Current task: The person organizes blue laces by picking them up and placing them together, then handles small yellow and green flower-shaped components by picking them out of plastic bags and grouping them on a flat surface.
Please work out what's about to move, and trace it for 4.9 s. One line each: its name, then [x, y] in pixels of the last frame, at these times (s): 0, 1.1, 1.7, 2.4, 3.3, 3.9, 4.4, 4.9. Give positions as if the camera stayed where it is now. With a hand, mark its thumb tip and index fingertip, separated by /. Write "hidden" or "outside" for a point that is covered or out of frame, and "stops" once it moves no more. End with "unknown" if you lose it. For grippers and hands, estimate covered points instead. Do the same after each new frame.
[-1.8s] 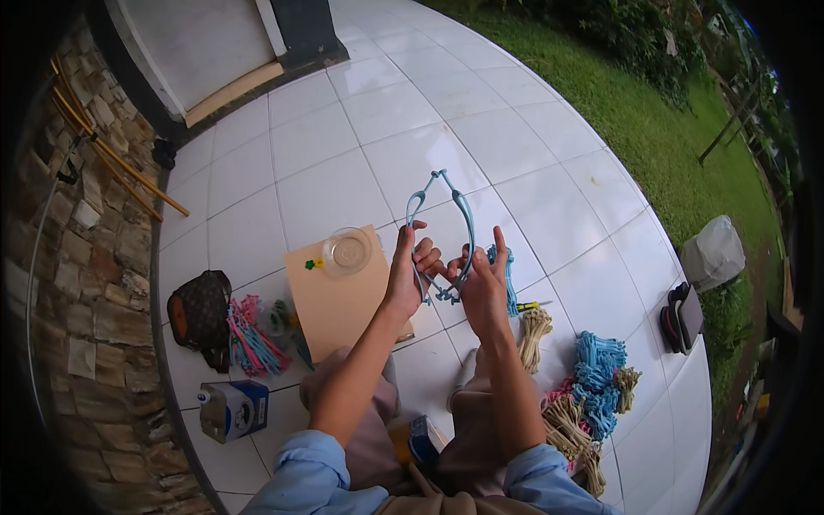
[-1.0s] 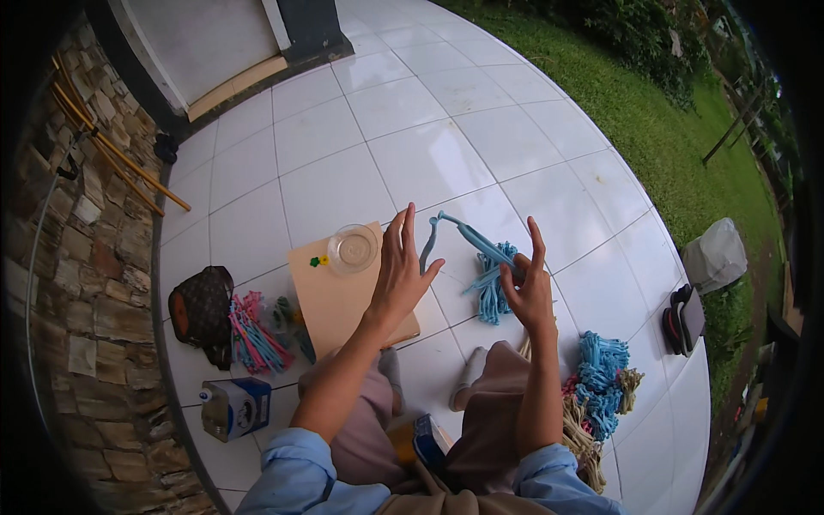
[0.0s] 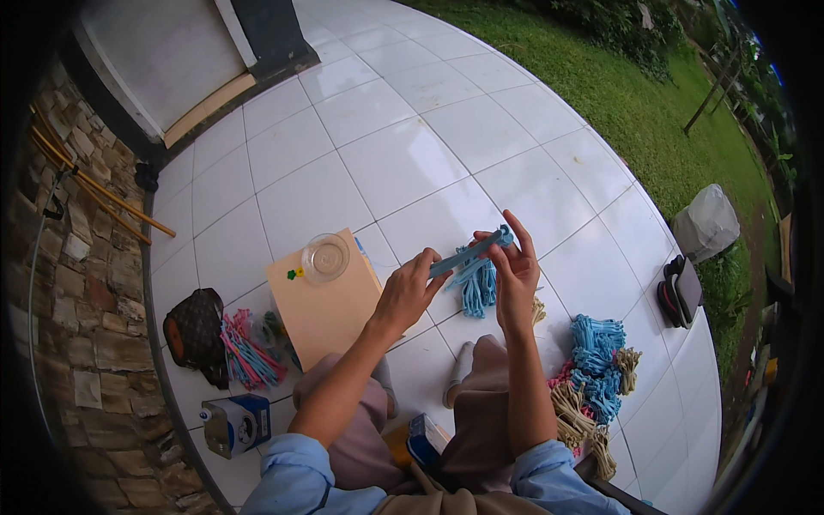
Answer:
knotted blue laces: [463, 256] [347, 297] [342, 283] [388, 295] [402, 337] [390, 294] [379, 286] [371, 287]
left hand: [446, 269]/[433, 263] [310, 270]/[329, 246] [283, 272]/[300, 265] [335, 306]/[320, 307] [336, 345]/[306, 315] [365, 313]/[365, 312] [356, 298]/[348, 296] [350, 302]/[343, 302]
right hand: [491, 245]/[504, 212] [358, 297]/[352, 271] [379, 271]/[367, 254] [412, 288]/[395, 252] [415, 319]/[406, 287] [401, 285]/[398, 248] [397, 280]/[402, 231] [389, 280]/[386, 227]

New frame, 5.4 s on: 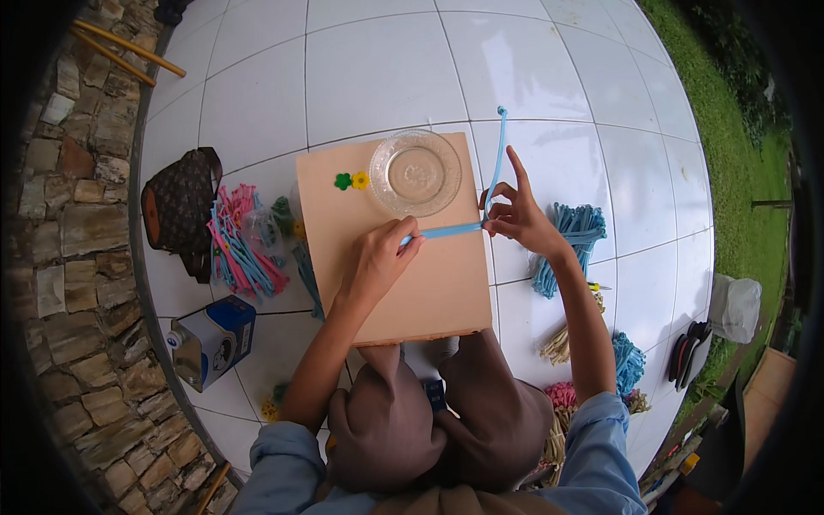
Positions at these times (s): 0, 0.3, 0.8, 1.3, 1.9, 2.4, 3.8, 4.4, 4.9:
knotted blue laces: [461, 229] [460, 228] [464, 228] [460, 216] [444, 217] [440, 222] [444, 225] [516, 298] [481, 300]
left hand: [420, 239]/[409, 236] [420, 238]/[409, 233] [419, 240]/[429, 231] [421, 250]/[433, 234] [424, 262]/[433, 234] [431, 261]/[434, 236] [424, 259]/[431, 238] [430, 296]/[424, 281] [452, 279]/[440, 265]
right hand: [487, 224]/[509, 149] [485, 224]/[513, 151] [486, 224]/[508, 152] [491, 224]/[481, 196] [487, 215]/[435, 179] [491, 225]/[458, 217] [492, 224]/[492, 211] [567, 278]/[622, 258] [510, 344]/[548, 267]

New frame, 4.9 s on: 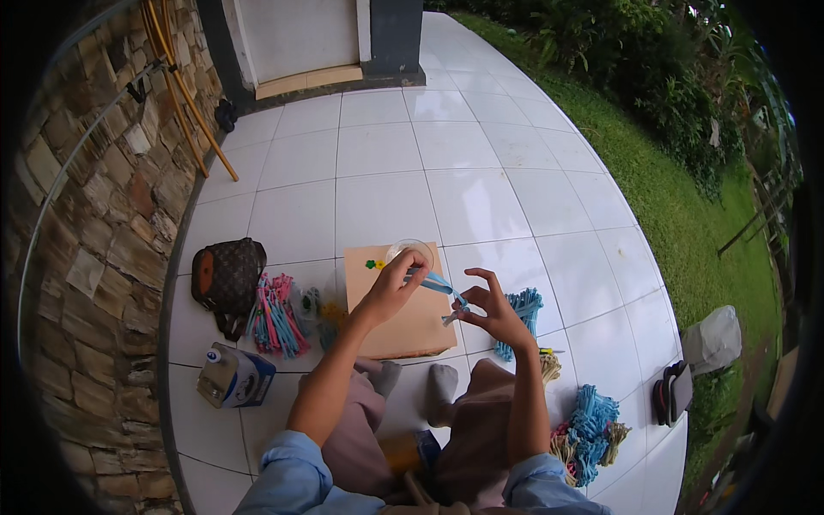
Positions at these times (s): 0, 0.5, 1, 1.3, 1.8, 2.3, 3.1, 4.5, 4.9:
knotted blue laces: [440, 286] [465, 315] [484, 260] [501, 313] [500, 295] [523, 311] [502, 306] [429, 295] [428, 290]
left hand: [427, 270]/[422, 269] [454, 305]/[467, 295] [432, 271]/[428, 264] [443, 298]/[448, 285] [460, 294]/[454, 282] [483, 301]/[475, 296] [462, 299]/[438, 256] [406, 301]/[403, 295] [402, 304]/[412, 293]
right hand: [459, 314]/[469, 272] [465, 286]/[481, 257] [480, 287]/[486, 249] [521, 276]/[516, 236] [501, 320]/[512, 256] [526, 322]/[522, 267] [509, 289]/[501, 271] [450, 299]/[457, 281] [447, 296]/[454, 283]

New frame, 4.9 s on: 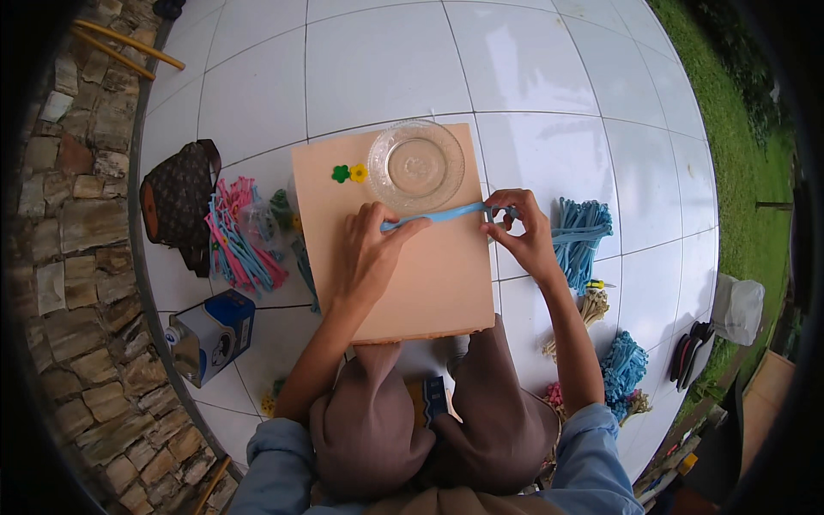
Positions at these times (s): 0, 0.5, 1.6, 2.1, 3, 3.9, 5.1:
left hand: [404, 239]/[421, 221] [402, 238]/[423, 217] [403, 245]/[425, 219] [426, 248]/[428, 218] [436, 250]/[439, 217] [438, 251]/[438, 227] [435, 254]/[440, 219]
right hand: [482, 225]/[496, 203] [484, 225]/[496, 203] [486, 227]/[497, 210] [483, 232]/[492, 214] [483, 217]/[437, 173] [483, 211]/[440, 169] [495, 221]/[496, 194]

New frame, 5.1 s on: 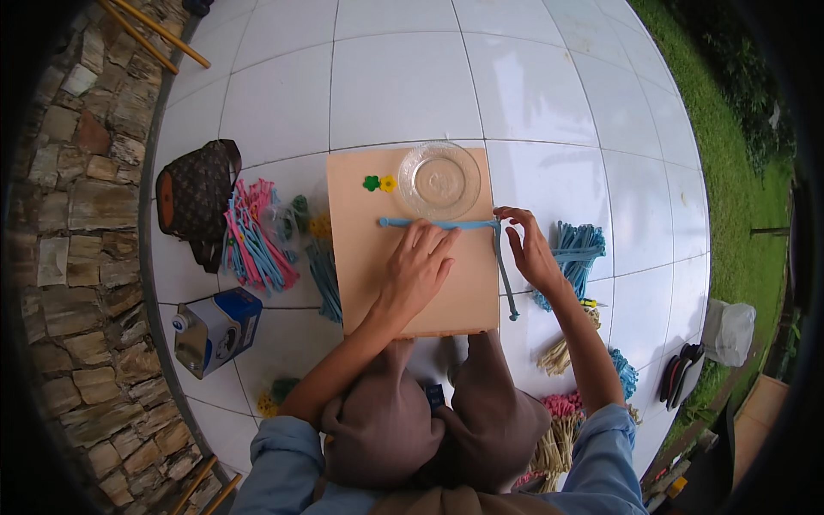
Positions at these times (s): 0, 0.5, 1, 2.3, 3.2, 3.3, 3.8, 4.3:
knotted blue laces: [466, 224] [513, 260] outside hidden hidden hidden hidden hidden
knotted blue laces: [578, 255] [578, 255] [578, 255] [578, 255] [578, 255] [578, 255] [559, 257] [621, 259]
left hand: [447, 262]/[454, 230] [375, 265]/[369, 257] outside [248, 232]/[251, 216] [530, 285]/[529, 271] [558, 289]/[556, 278] [531, 269]/[538, 245] [595, 262]/[593, 260]
right hand: [502, 236]/[504, 212] [552, 256]/[572, 239] unknown

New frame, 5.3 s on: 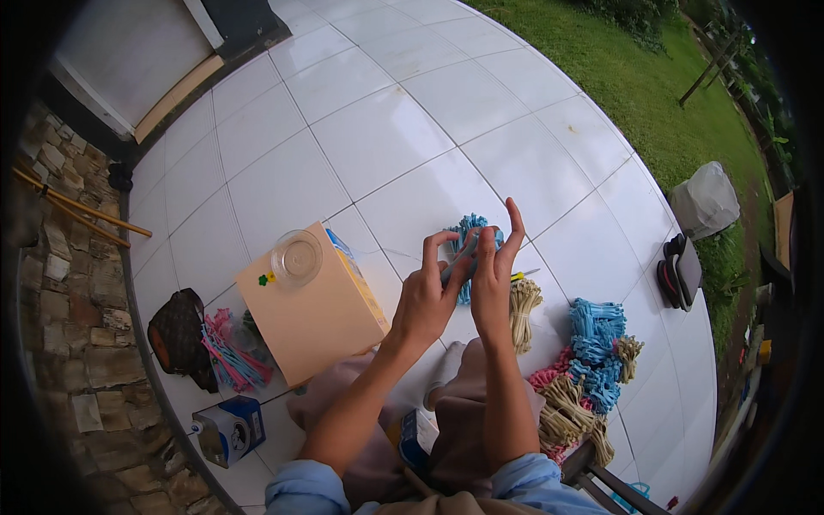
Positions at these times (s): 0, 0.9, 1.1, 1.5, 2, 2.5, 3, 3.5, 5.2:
knotted blue laces: [461, 260] [449, 257] [448, 262] [428, 293] [403, 276] [360, 264] [321, 267] [350, 251] [333, 279]
left hand: [463, 261]/[449, 240] [448, 261]/[440, 258] [447, 260]/[440, 281] [405, 242]/[409, 284] [351, 217]/[377, 215] [316, 245]/[332, 218] [290, 269]/[281, 242] [295, 304]/[266, 252] [307, 307]/[313, 292]
right hand: [478, 230]/[508, 202] [472, 234]/[487, 209] [452, 240]/[462, 218] [498, 227]/[490, 215] [457, 256]/[474, 212] [383, 280]/[369, 231] [352, 251]/[358, 201] [353, 244]/[359, 195] [363, 280]/[357, 256]

